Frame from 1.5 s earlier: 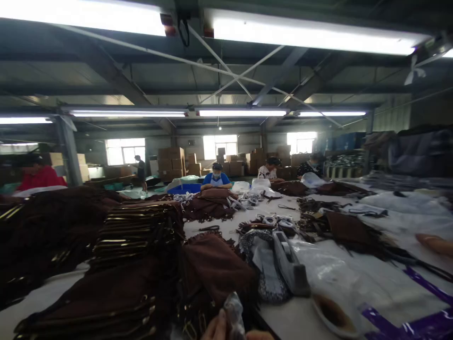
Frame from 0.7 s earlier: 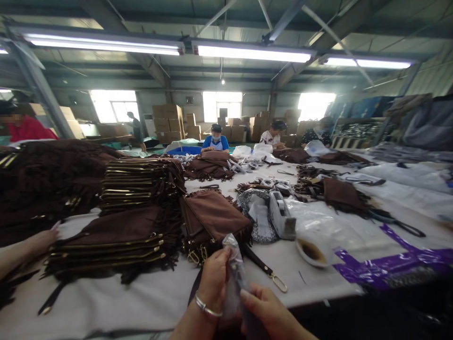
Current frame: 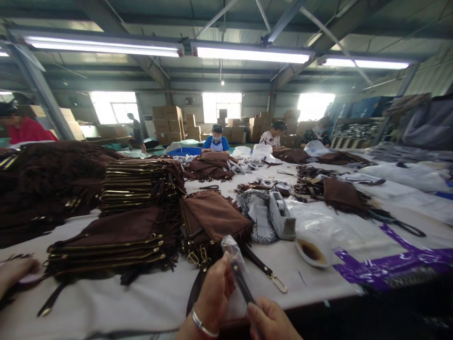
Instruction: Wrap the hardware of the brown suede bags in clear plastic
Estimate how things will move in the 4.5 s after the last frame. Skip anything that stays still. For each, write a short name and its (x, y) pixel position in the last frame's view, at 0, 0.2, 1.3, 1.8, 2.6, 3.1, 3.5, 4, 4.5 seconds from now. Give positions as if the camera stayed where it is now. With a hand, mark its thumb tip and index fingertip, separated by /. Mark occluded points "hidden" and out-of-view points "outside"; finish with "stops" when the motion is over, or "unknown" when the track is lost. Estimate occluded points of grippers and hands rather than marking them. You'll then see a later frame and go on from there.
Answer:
brown wrist strap in clear plastic sleeve: (241, 281) (241, 286) (228, 283) (228, 285) (228, 308) (234, 319) (246, 322) (249, 291) (245, 303)
left hand: (231, 253)/(238, 259) (239, 260)/(243, 264) (236, 260)/(237, 266) (229, 259)/(233, 274) (223, 259)/(229, 267) (230, 257)/(233, 272) (231, 252)/(234, 260) (237, 248)/(239, 253) (230, 244)/(232, 249)
right hand: (246, 301)/(251, 323) (243, 305)/(246, 324) (227, 244)/(228, 249) (230, 237)/(231, 247) (218, 249)/(221, 257) (220, 247)/(222, 259) (251, 292)/(246, 315) (248, 299)/(247, 310) outside

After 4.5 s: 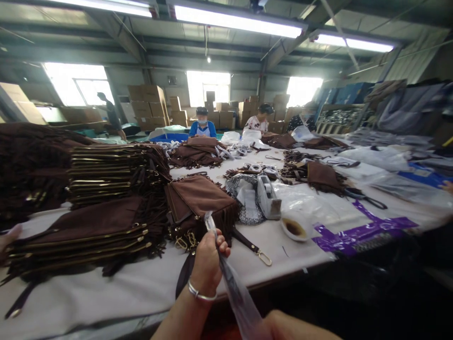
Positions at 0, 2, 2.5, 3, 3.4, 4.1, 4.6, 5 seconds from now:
brown wrist strap in clear plastic sleeve: (232, 281) hidden hidden hidden (205, 247) (202, 248) (206, 254) (209, 266)
right hand: outside (277, 198)/(276, 202) (279, 209)/(278, 211) (224, 246)/(223, 256) (207, 243)/(209, 250) (204, 245)/(205, 249) (208, 246)/(212, 256) (216, 248)/(214, 254)

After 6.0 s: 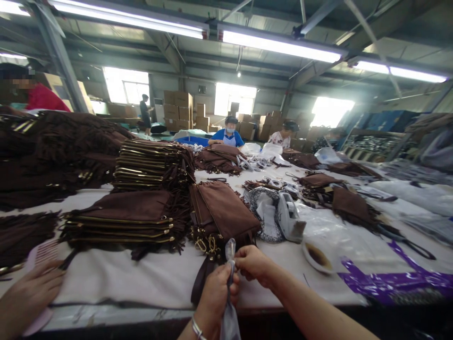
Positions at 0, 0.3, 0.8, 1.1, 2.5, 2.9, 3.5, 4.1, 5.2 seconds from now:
brown wrist strap in clear plastic sleeve: (230, 300) (240, 302) (256, 292) (260, 288) (226, 276) (239, 272) (261, 312) (269, 292) (242, 255)
left hand: (234, 263)/(237, 274) (238, 261)/(241, 271) (234, 265)/(238, 275) (240, 262)/(242, 265) (89, 242)/(99, 258) (244, 265)/(242, 274) (244, 255)/(242, 251) (261, 263)/(259, 268) (222, 242)/(221, 247)
right hand: (234, 265)/(233, 266) (240, 263)/(239, 265) (244, 257)/(244, 267) (243, 256)/(242, 267) unknown

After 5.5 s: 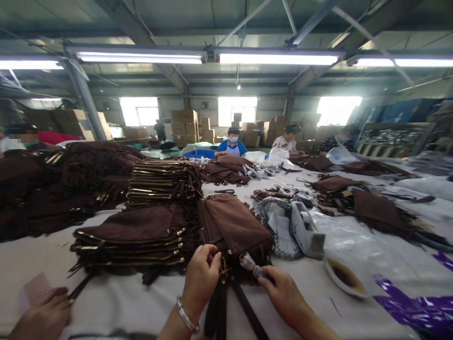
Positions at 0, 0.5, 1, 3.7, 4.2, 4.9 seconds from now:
brown wrist strap in clear plastic sleeve: (260, 275) (287, 279) (370, 336) hidden hidden (278, 277)
small clear plastic sheet: hidden hidden hidden (350, 234) (353, 233) (270, 300)
brown zipper pull tab: (246, 307) (246, 305) hidden hidden hidden (258, 325)
left hand: (220, 254)/(219, 252) (249, 254)/(246, 260) (262, 267)/(265, 277) unknown
right hand: (260, 278)/(256, 276) (275, 279)/(269, 277) (270, 299)/(274, 323) (346, 232)/(347, 237) (355, 239)/(355, 243) (279, 283)/(285, 296)

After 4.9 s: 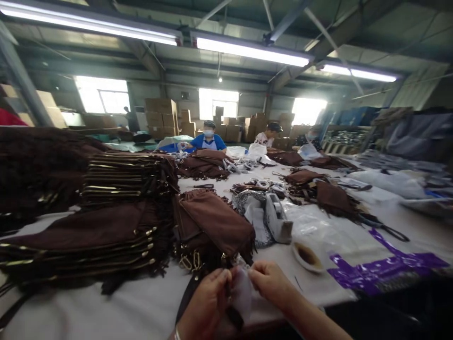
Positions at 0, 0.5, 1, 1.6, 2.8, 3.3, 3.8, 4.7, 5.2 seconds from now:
small clear plastic sheet: (241, 291) (237, 287) (242, 299) (245, 298) (241, 307) (224, 313) (220, 290) (221, 273) (216, 266)
brown zipper pull tab: (232, 314) (230, 316) (229, 309) (229, 309) (226, 311) (223, 298) (229, 316) (226, 314) (225, 312)
left hand: (230, 271)/(230, 279) (231, 274)/(233, 284) (232, 264)/(233, 276) (237, 275)/(234, 287) (236, 266)/(232, 283) (223, 279)/(224, 284) (216, 270)/(218, 281) (225, 259)/(223, 268) (218, 263)/(219, 275)
right hand: (250, 273)/(255, 284) (239, 275)/(242, 287) (247, 294)/(253, 311) (246, 283)/(244, 292) (242, 296)/(243, 306) (226, 284)/(226, 296) (224, 276)/(227, 291) (233, 273)/(227, 262) (221, 262)/(223, 267)

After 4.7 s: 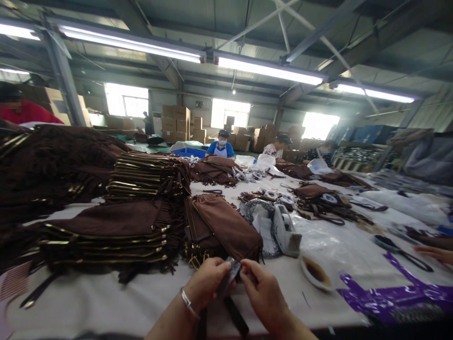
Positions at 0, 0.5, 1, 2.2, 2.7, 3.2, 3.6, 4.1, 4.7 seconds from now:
small clear plastic sheet: (231, 275) (226, 267) hidden (224, 267) (224, 267) (223, 267) (223, 272) (224, 275) (225, 277)
brown zipper pull tab: (235, 314) (234, 313) (233, 315) (230, 291) (230, 292) (230, 294) (235, 313) stops
left hand: (236, 261)/(233, 271) (228, 264)/(229, 276) (224, 266)/(228, 278) (229, 265)/(223, 279) unknown
right hand: (242, 276)/(237, 266) (232, 264)/(232, 269) (225, 267)/(228, 267) unknown

